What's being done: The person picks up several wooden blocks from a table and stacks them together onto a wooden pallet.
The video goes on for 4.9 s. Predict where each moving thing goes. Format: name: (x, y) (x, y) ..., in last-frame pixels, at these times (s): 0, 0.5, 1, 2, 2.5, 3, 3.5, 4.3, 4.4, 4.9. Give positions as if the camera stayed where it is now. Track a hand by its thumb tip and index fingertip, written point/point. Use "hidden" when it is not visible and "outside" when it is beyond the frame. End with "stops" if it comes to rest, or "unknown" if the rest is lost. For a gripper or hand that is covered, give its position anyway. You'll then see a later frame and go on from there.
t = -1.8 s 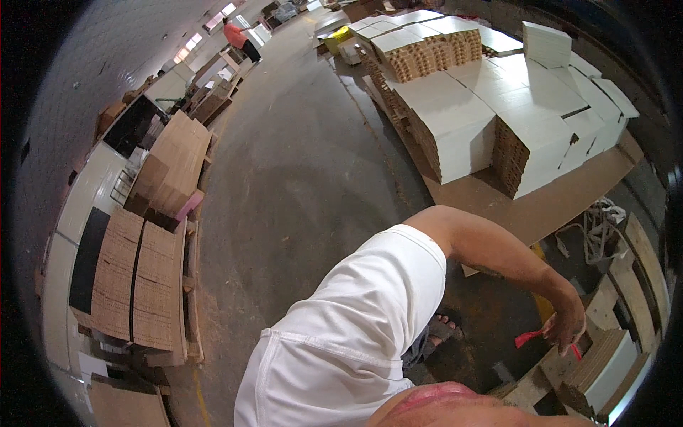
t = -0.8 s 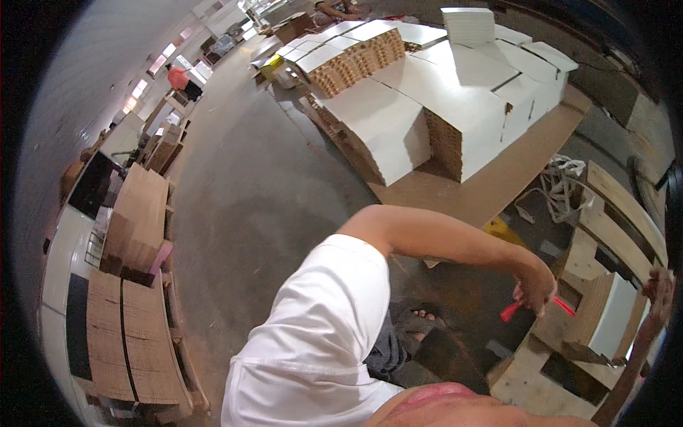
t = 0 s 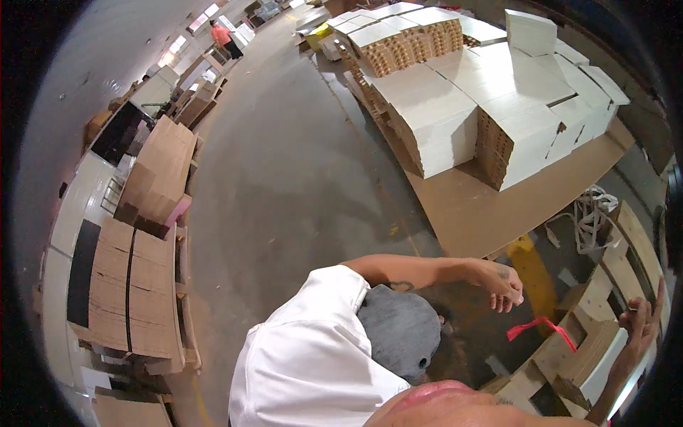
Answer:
left hand: (520, 299)/(512, 305) (523, 312)/(515, 318) (512, 246)/(513, 256) (484, 159)/(483, 164) (479, 147)/(487, 155) (480, 153)/(487, 157) (474, 153)/(473, 154) (476, 177)/(472, 169) (475, 185)/(468, 178) (482, 158)/(487, 151)
right hand: (643, 304)/(656, 281) (644, 317)/(649, 295) (614, 261)/(625, 234) (657, 227)/(660, 209) (501, 186)/(533, 171) (498, 184)/(532, 171) (499, 194)/(525, 182) (504, 196)/(521, 186) (510, 199)/(517, 191) (534, 176)/(526, 176)

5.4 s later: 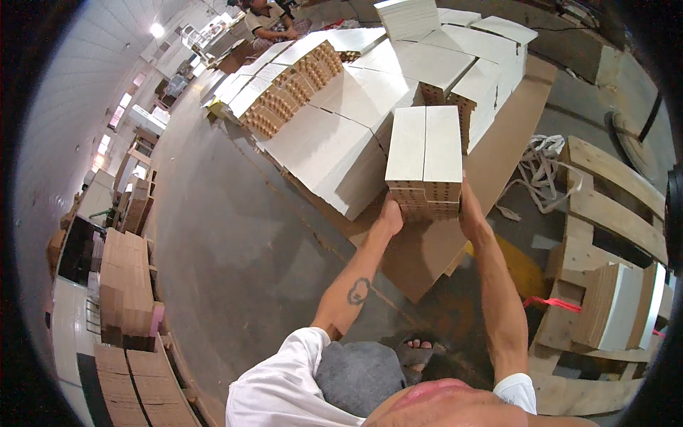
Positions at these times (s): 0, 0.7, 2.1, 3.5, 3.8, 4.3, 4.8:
stack of white wooden blocks: (425, 157) (427, 172) (419, 168) (417, 173) (423, 172) (414, 181) (421, 181)
left hand: (395, 181)/(413, 180) (398, 174)/(412, 168) (393, 197)/(405, 190) (382, 176)/(401, 174) (386, 180)/(405, 175) (380, 184)/(401, 180) (366, 186)/(405, 198)
right hand: (464, 172)/(451, 178) (462, 164)/(446, 169) (462, 193)/(452, 195) (442, 173)/(438, 168) (449, 176)/(444, 168) (445, 188)/(436, 198) (455, 186)/(452, 195)

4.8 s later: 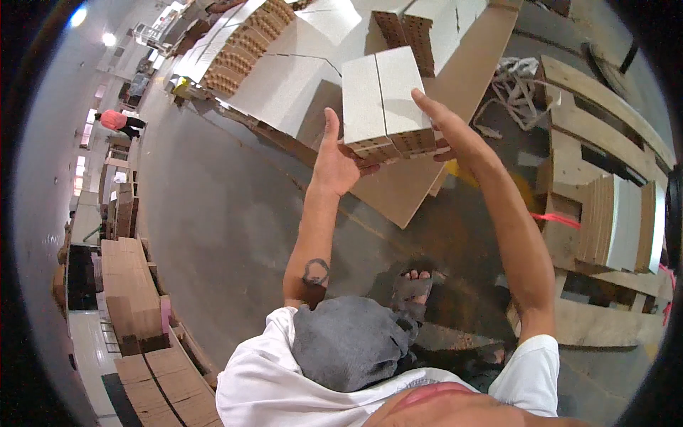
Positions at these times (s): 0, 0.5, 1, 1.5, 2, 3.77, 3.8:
stack of white wooden blocks: (386, 104) (386, 109) (387, 119) (408, 153) (476, 215) (479, 209) (475, 201)
left hand: (328, 112)/(372, 121) (343, 119)/(372, 124) (339, 114)/(368, 115) (364, 161)/(377, 150) (436, 247)/(447, 182) (454, 180)/(459, 174) (451, 172)/(460, 178)
right hand: (416, 94)/(420, 111) (413, 99)/(415, 109) (405, 108)/(417, 118) (438, 161)/(442, 129) (474, 259)/(486, 202) (496, 199)/(487, 190) (499, 197)/(487, 190)

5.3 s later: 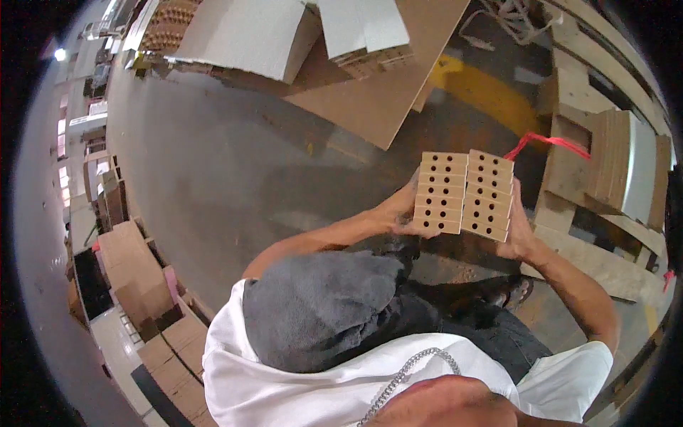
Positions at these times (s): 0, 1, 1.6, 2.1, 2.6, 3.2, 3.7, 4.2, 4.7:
stack of white wooden blocks: (463, 194) (450, 207) (343, 216) (342, 181) (344, 180) (342, 180) (311, 173) (310, 162) (307, 166)
left hand: (438, 229)/(443, 171) (447, 192)/(464, 197) (325, 181)/(341, 195) (335, 129)/(350, 149) (345, 142)/(358, 161) (321, 156)/(339, 162) (288, 172)/(301, 151) (288, 164)/(294, 141) (319, 187)/(295, 154)
right hand: (480, 240)/(498, 171) (484, 206)/(471, 204) (363, 202)/(353, 213) (363, 153)/(347, 164) (365, 154)/(350, 170) (352, 162)/(349, 168) (319, 174)/(338, 130) (312, 160)/(331, 122) (335, 177)/(318, 124)

